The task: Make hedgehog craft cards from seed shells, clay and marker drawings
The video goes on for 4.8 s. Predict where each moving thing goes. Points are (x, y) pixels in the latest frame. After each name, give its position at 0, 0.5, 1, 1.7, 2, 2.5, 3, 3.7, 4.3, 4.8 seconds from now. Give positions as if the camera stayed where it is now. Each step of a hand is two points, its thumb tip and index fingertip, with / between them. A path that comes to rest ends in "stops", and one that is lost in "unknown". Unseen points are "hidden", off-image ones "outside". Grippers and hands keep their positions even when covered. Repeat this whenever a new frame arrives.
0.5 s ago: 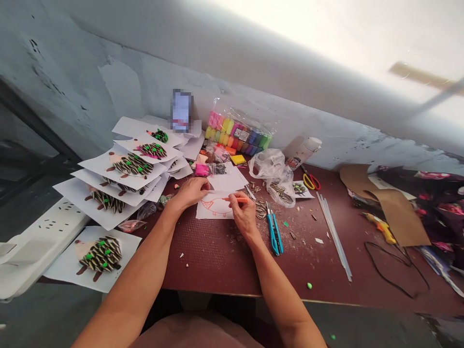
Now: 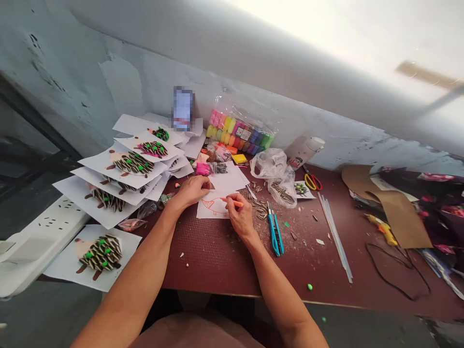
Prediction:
orange marker: (233, 202) (231, 202) (243, 196) (228, 201) stops
right hand: (229, 198)/(226, 203) (226, 198)/(224, 204) (238, 193)/(236, 196) (223, 200)/(218, 202) stops

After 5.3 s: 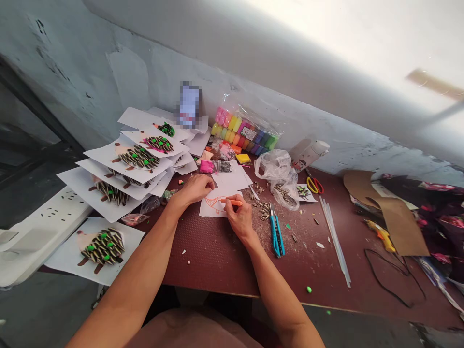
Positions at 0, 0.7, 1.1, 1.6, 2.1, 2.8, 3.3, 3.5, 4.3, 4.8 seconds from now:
right hand: (227, 200)/(223, 204) (226, 201)/(223, 206) (226, 201)/(222, 207) (226, 202)/(222, 207) (225, 202)/(223, 208) (223, 203)/(221, 209) (224, 203)/(222, 210) (224, 203)/(222, 210) (236, 197)/(233, 201) (232, 197)/(229, 201)

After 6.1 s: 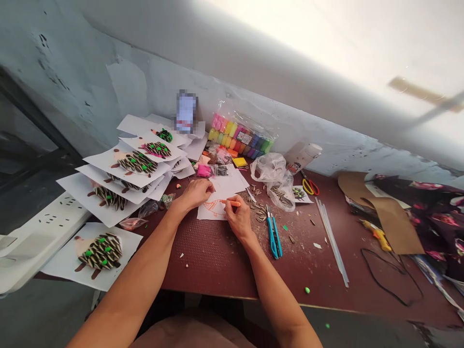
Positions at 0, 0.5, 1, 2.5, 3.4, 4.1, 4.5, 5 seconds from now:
orange marker: (231, 202) (231, 202) (231, 203) (244, 198) (238, 201) stops
right hand: (227, 201)/(225, 205) (227, 202)/(225, 205) (227, 201)/(226, 207) (241, 195)/(235, 199) (235, 198)/(231, 203) stops

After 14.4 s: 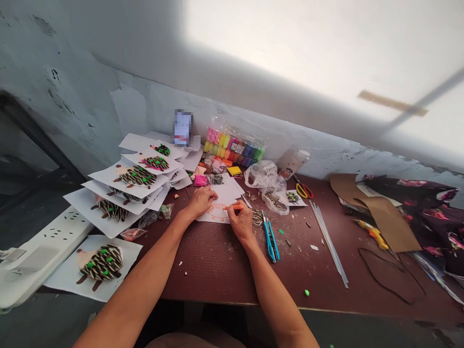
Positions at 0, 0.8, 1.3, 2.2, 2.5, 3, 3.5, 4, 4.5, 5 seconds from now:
right hand: (230, 205)/(231, 211) (233, 205)/(233, 210) (235, 204)/(234, 209) (235, 204)/(234, 210) (234, 204)/(234, 210) (236, 204)/(235, 210) (223, 207)/(222, 212) stops

